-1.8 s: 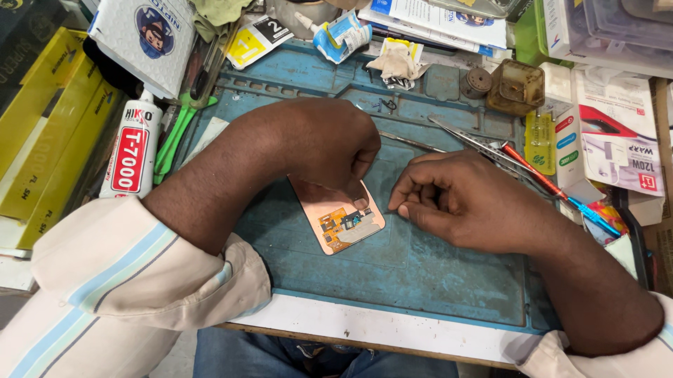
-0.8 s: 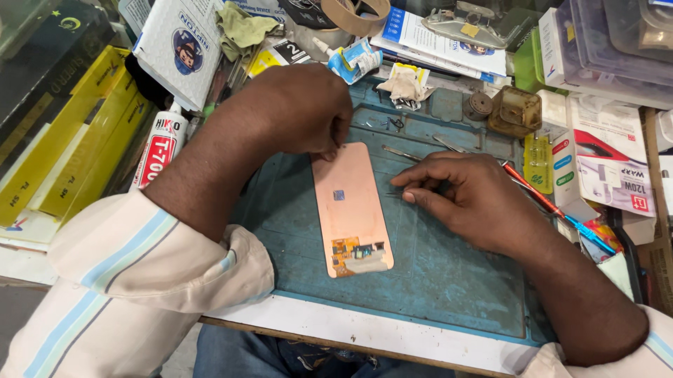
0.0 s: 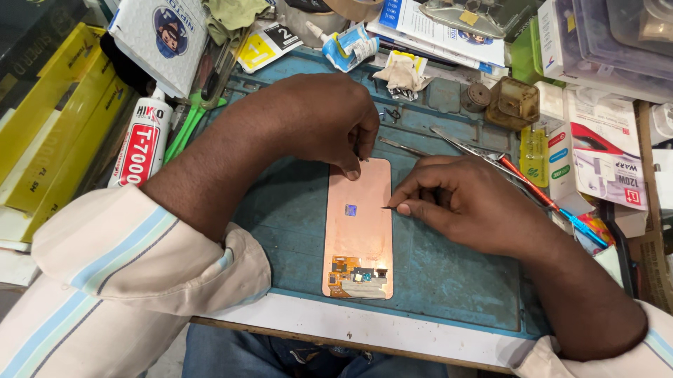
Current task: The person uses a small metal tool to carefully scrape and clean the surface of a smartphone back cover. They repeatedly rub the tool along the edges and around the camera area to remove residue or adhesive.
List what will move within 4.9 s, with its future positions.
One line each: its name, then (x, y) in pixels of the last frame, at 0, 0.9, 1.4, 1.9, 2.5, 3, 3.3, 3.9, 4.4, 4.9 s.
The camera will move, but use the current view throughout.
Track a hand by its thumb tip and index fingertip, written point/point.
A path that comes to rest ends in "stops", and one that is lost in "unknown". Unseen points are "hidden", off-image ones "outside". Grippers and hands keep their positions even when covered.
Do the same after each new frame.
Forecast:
small thin metal blade: (388, 208) (386, 210) (383, 229) (387, 240) (383, 256) (382, 258) (380, 260) (381, 261) (381, 255) (382, 265)
right hand: (401, 212)/(393, 205) (400, 216)/(390, 205) (399, 235)/(389, 225) (405, 245)/(390, 235) (405, 262)/(387, 251) (404, 263)/(390, 255) (400, 263)/(388, 255) (402, 261)/(389, 256) (401, 257)/(388, 252) (400, 263)/(387, 258)

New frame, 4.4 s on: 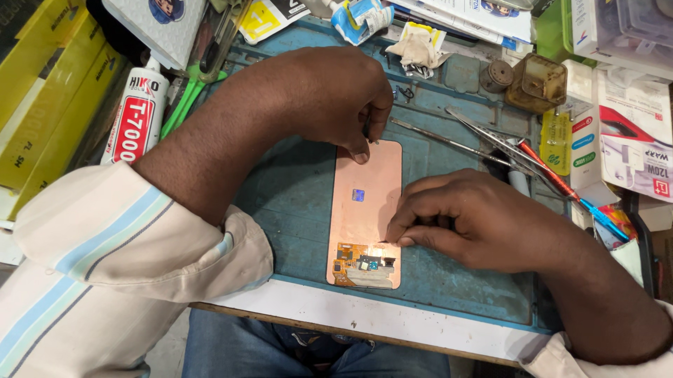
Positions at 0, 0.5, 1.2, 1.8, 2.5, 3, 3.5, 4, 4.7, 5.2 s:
copper-backed phone panel: (366, 214) (364, 215) (364, 214) (364, 215) (364, 215) (365, 214) (361, 216) (355, 211) (331, 211) (325, 192)
small thin metal blade: (386, 243) (387, 253) (382, 250) (379, 250) (384, 246) (400, 163) (398, 135) (388, 139) (404, 138) (411, 179)
left hand: (356, 159)/(366, 134) (355, 160)/(365, 134) (355, 160)/(365, 135) (355, 161)/(365, 135) (355, 160)/(365, 135) (341, 152)/(349, 128) (334, 157)/(329, 138) (330, 182)/(320, 137) (355, 195)/(344, 147) (340, 222)/(357, 157)
right hand: (407, 245)/(394, 239) (405, 252)/(392, 246) (400, 248)/(388, 243) (399, 249)/(387, 245) (404, 246)/(396, 243) (417, 164)/(408, 158) (410, 137)/(401, 132) (407, 141)/(397, 133) (417, 144)/(413, 130) (427, 183)/(416, 175)

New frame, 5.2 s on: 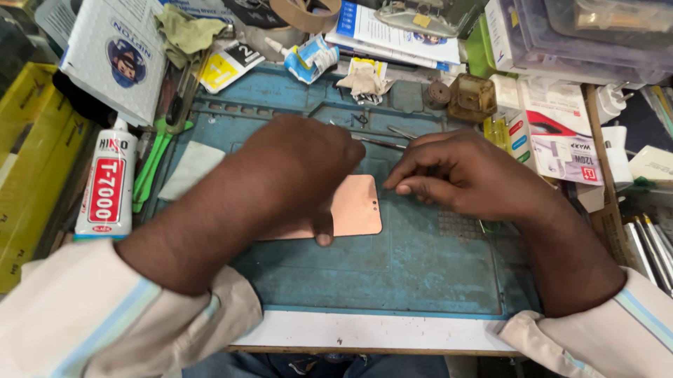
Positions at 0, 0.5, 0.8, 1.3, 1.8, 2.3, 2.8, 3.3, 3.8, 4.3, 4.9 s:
copper-backed phone panel: (308, 213) (312, 209) (313, 209) (312, 210) (313, 209) (312, 209) (313, 209) (313, 209) (314, 209) (317, 211) (335, 218)
small thin metal blade: (387, 190) (381, 214) (381, 216) (385, 226) (378, 182) (376, 184) (376, 192) (375, 180) (369, 197) (367, 182) (369, 191)
left hand: (325, 240)/(334, 176) (323, 209)/(314, 179) (324, 209)/(314, 178) (324, 209)/(314, 178) (324, 210)/(315, 177) (324, 211)/(314, 178) (325, 211)/(314, 178) (325, 211)/(316, 179) (326, 210)/(314, 178) (309, 202)/(299, 173) (329, 205)/(310, 184)
right hand: (402, 192)/(390, 186) (394, 213)/(384, 210) (393, 216)/(382, 213) (396, 222)/(386, 220) (390, 183)/(384, 175) (388, 185)/(384, 180) (387, 193)/(382, 186) (386, 180)/(382, 176) (384, 196)/(376, 192) (383, 183)/(375, 178) (382, 194)/(375, 188)

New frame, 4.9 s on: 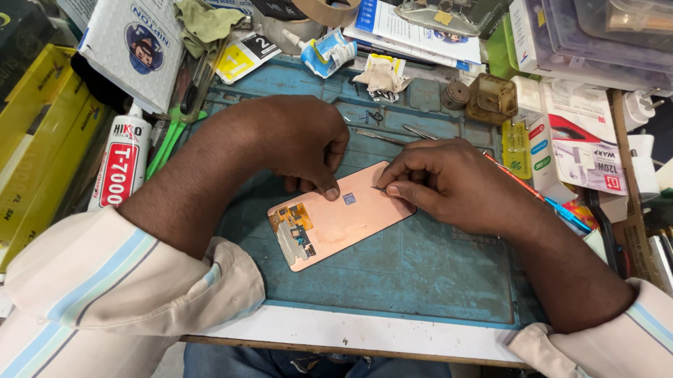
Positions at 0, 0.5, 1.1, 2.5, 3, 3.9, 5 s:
copper-backed phone panel: (342, 215) (343, 216) (344, 216) (343, 219) (342, 220) (359, 223) (380, 221)
small thin metal blade: (379, 188) (374, 211) (367, 231) (367, 193) (366, 200) (372, 186) (355, 207)
left hand: (336, 201)/(317, 178) (334, 201)/(318, 175) (335, 201)/(319, 174) (334, 202)/(317, 175) (335, 202)/(318, 175) (339, 171)/(383, 155) (344, 188)/(337, 152)
right hand: (392, 192)/(385, 185) (390, 216)/(379, 208) (384, 231)/(373, 226) (383, 196)/(375, 191) (381, 199)/(373, 193) (385, 186)/(372, 187) (373, 215)/(365, 206)

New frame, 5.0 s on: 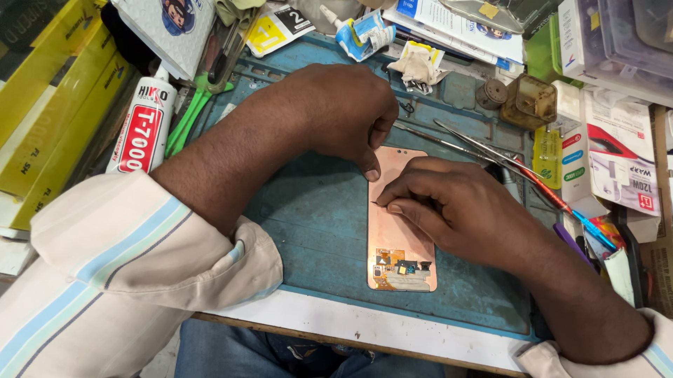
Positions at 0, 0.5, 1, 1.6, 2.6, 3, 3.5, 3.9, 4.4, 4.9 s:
small thin metal blade: (377, 203) (377, 199) (375, 213) (375, 210) (374, 204) (373, 209) (378, 214) (373, 226) (370, 235) (370, 235)
right hand: (395, 213)/(387, 203) (395, 211)/(385, 199) (393, 220)/(382, 210) (394, 220)/(382, 210) (390, 210)/(382, 201) (392, 216)/(380, 206) (394, 218)/(383, 212) (391, 232)/(383, 224) (387, 240)/(377, 232) (386, 243)/(376, 232)

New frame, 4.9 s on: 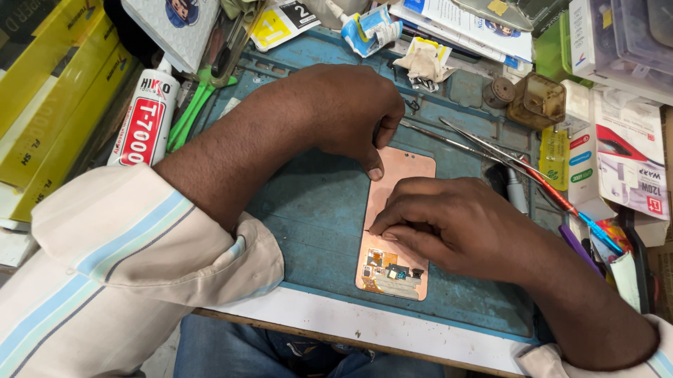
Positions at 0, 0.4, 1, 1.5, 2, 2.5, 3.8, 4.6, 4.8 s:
copper-backed phone panel: (397, 223) (398, 222) (400, 222) (400, 223) (398, 224) (395, 223) (397, 224) (406, 220) (408, 206)
left hand: (372, 180)/(370, 145) (372, 179)/(369, 144) (373, 180)/(371, 144) (373, 180)/(372, 144) (374, 180)/(372, 144) (373, 178)/(372, 144) (372, 175)/(375, 142) (414, 167)/(408, 140) (422, 147)/(408, 129)
right hand: (390, 240)/(379, 230) (390, 246)/(382, 238) (397, 241)/(386, 222) (385, 240)/(366, 219) (379, 248)/(363, 234) (382, 250)/(362, 236) (369, 237)/(370, 226) (433, 152)/(430, 134) (415, 143)/(411, 126)

